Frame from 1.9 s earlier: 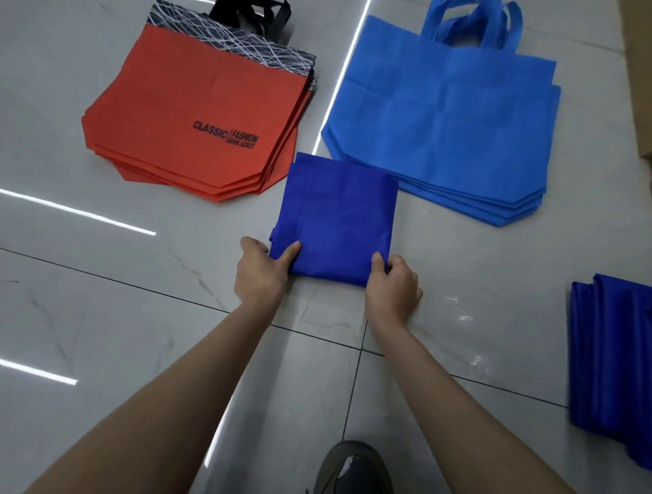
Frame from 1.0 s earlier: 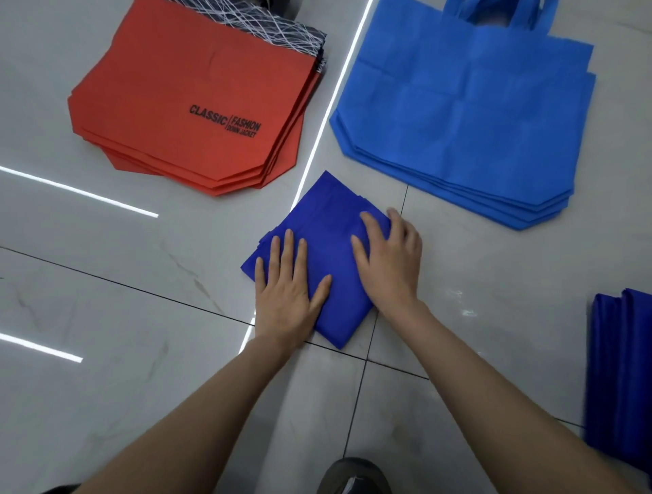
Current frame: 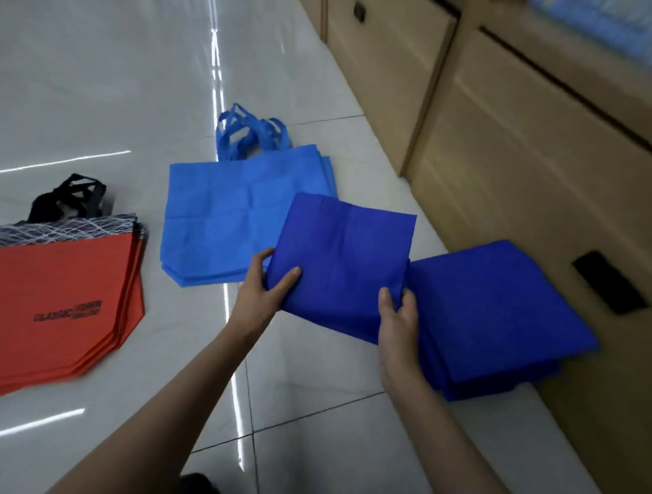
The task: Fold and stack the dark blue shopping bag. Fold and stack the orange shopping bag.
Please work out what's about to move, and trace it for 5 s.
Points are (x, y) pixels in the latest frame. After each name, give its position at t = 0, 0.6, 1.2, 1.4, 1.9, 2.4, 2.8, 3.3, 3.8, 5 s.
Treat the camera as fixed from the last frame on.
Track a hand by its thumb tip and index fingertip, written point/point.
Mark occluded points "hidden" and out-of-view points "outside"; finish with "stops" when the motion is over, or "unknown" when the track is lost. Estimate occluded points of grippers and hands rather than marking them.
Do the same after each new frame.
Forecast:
dark blue shopping bag: (344, 265) (477, 303) (466, 303) (460, 298) (464, 297) (467, 301) (481, 298) (463, 301) stops
orange shopping bag: (61, 295) (61, 295) (61, 295) (61, 295) (61, 295) (61, 295) (61, 295) (61, 295) (41, 301) (170, 392)
stack of orange shopping bags: (71, 311) (71, 311) (71, 311) (71, 311) (71, 311) (71, 311) (71, 311) (71, 311) (50, 315) (186, 393)
stack of light blue shopping bags: (244, 214) (244, 214) (244, 214) (244, 214) (244, 214) (244, 214) (244, 214) (244, 214) (257, 214) (265, 209)
left hand: (304, 266)/(280, 248) (463, 270)/(453, 244) (448, 278)/(421, 268) (439, 275)/(414, 262) (401, 247)/(380, 240) (406, 275)/(406, 290) (359, 304)/(361, 293) (237, 302)/(232, 279) (144, 307)/(111, 307) (120, 423)/(65, 420)
right hand: (385, 284)/(381, 282) (521, 316)/(565, 294) (503, 341)/(482, 353) (484, 328)/(475, 350) (400, 323)/(450, 279) (403, 337)/(452, 288) (409, 314)/(455, 278) (308, 316)/(308, 285) (254, 271)/(252, 252) (252, 370)/(238, 350)

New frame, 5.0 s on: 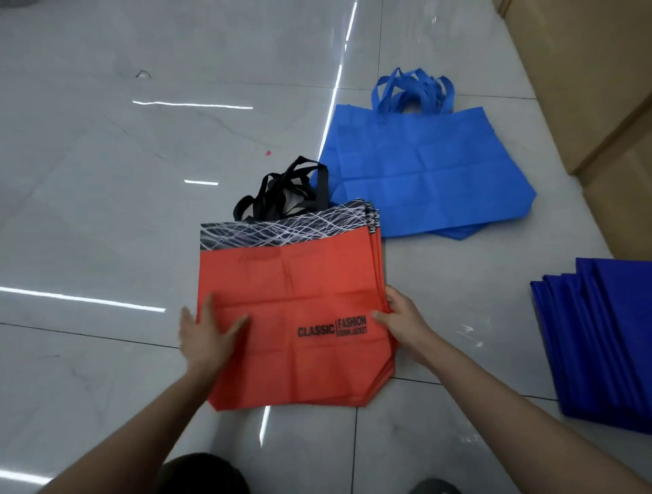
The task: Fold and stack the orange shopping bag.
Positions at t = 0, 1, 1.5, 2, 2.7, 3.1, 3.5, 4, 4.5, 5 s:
orange shopping bag: (293, 306) (363, 302) (361, 287) (374, 262) (365, 269) (364, 270) (357, 297) (362, 317) (363, 349) (369, 346)
stack of orange shopping bags: (301, 314) (362, 313) stops
left hand: (252, 314)/(210, 294) (320, 397)/(329, 332) (309, 331)/(294, 337) (289, 270)/(281, 283) (333, 284)/(328, 263) (335, 283)/(329, 258) (349, 328)/(335, 290) (308, 315)/(282, 283) (290, 306)/(278, 310) (298, 312)/(286, 306)
right hand: (373, 316)/(364, 291) (373, 406)/(371, 360) (439, 347)/(425, 331) (456, 250)/(461, 263) (362, 270)/(362, 245) (389, 274)/(395, 251) (390, 309)/(399, 281) (408, 291)/(419, 270) (377, 301)/(388, 292) (446, 240)/(471, 227)

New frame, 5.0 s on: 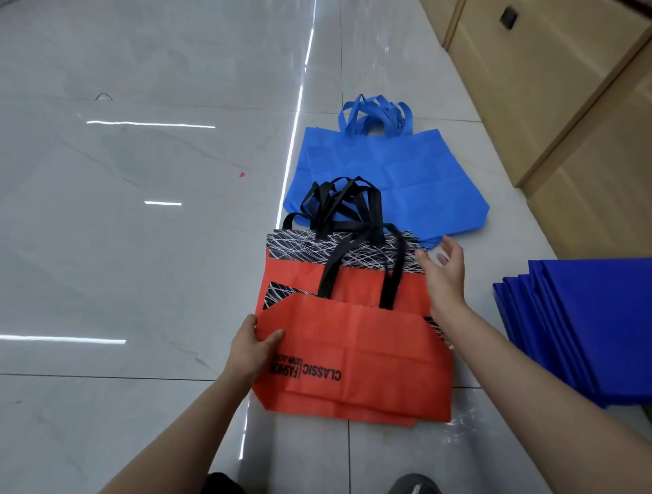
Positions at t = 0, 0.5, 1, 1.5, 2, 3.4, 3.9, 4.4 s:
orange shopping bag: (354, 356) (336, 313) (326, 338) (337, 351) (327, 319) (356, 300) (367, 312) (367, 314)
left hand: (284, 329)/(271, 325) (274, 336)/(272, 333) (266, 347)/(258, 332) (265, 338)/(263, 336) (258, 331)/(256, 330) (338, 321)/(340, 303) (345, 334)/(336, 309) (344, 334)/(340, 305)
right hand: (418, 251)/(439, 237) (327, 400)/(333, 352) (334, 311)/(336, 296) (342, 275)/(341, 268) (346, 380)/(328, 341) (382, 295)/(391, 311) (357, 339)/(362, 312) (357, 313)/(350, 288)

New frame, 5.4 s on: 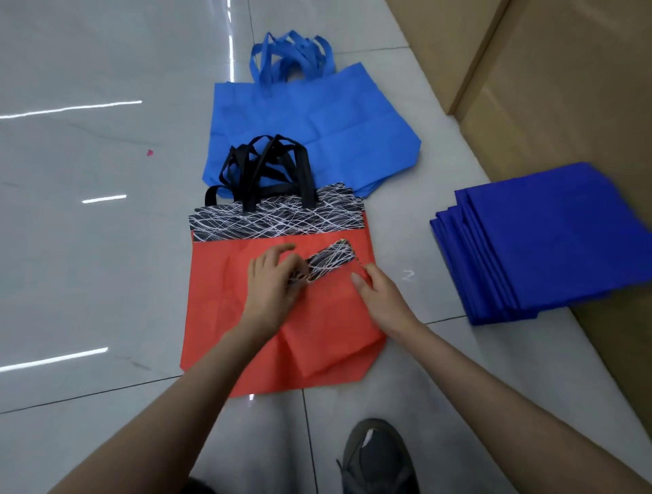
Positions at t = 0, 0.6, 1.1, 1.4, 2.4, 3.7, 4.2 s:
orange shopping bag: (326, 300) (468, 393) (543, 384) (548, 365) (547, 352) stops
orange shopping bag: (280, 295) (280, 295) (280, 295) (280, 295) (280, 295) (293, 289) (298, 289)
left hand: (306, 279)/(309, 270) (437, 377)/(448, 372) (454, 372)/(467, 361) (431, 359)/(446, 350) (274, 406)/(269, 338) (218, 313)/(204, 323) (256, 314)/(254, 292)
right hand: (351, 275)/(353, 280) (519, 408)/(509, 404) (602, 426)/(584, 425) (600, 392)/(602, 423) (325, 369)/(318, 331) (370, 264)/(379, 272) (311, 284)/(311, 255)

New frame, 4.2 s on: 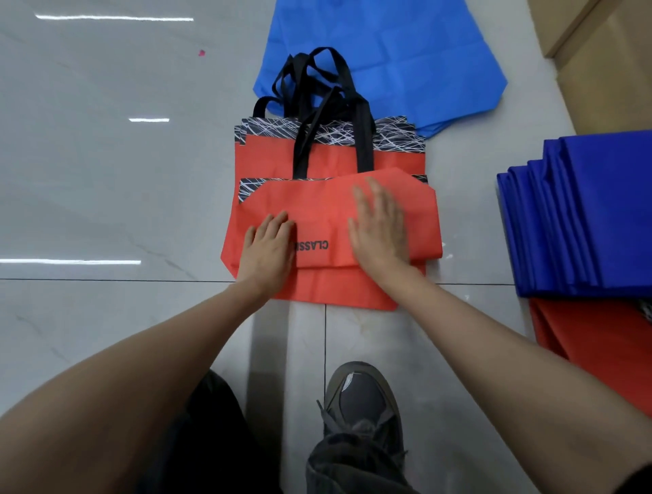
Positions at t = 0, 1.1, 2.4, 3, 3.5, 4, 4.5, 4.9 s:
orange shopping bag: (338, 221) (333, 219) (340, 211) (325, 223) (323, 214) (372, 166) (366, 174) (347, 211)
left hand: (291, 239)/(291, 217) (287, 249)/(271, 229) (290, 206)/(283, 183) (306, 195)/(298, 194) (299, 201)/(296, 201) (307, 193)/(309, 183) (318, 186)/(315, 167) (298, 178)/(310, 167)
right hand: (353, 219)/(359, 188) (323, 271)/(328, 252) (365, 235)/(350, 221) (376, 243)/(350, 217) (369, 248)/(360, 210) (390, 189)/(378, 201) (387, 202)/(416, 179) (358, 190)/(360, 169)

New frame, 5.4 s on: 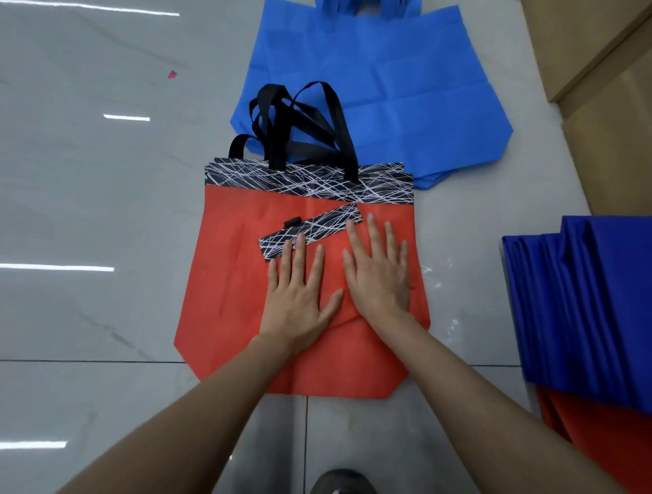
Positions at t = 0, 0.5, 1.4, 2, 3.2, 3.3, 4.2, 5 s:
orange shopping bag: (331, 270) (331, 264) (430, 351) (542, 404) (611, 422) stops
orange shopping bag: (306, 285) (306, 285) (306, 285) (306, 285) (306, 285) (306, 285) (323, 252) (315, 257)
left hand: (339, 289)/(316, 246) (297, 243)/(277, 229) (468, 395)/(471, 348) outside/(575, 478) (326, 393)/(316, 337) (304, 395)/(297, 334) (213, 254)/(199, 260) (281, 276)/(279, 247)
right hand: (346, 251)/(351, 225) (356, 287)/(367, 251) (542, 432)/(543, 413) outside (367, 401)/(365, 370) (336, 420)/(330, 365) (423, 279)/(419, 272) (410, 254)/(428, 226)

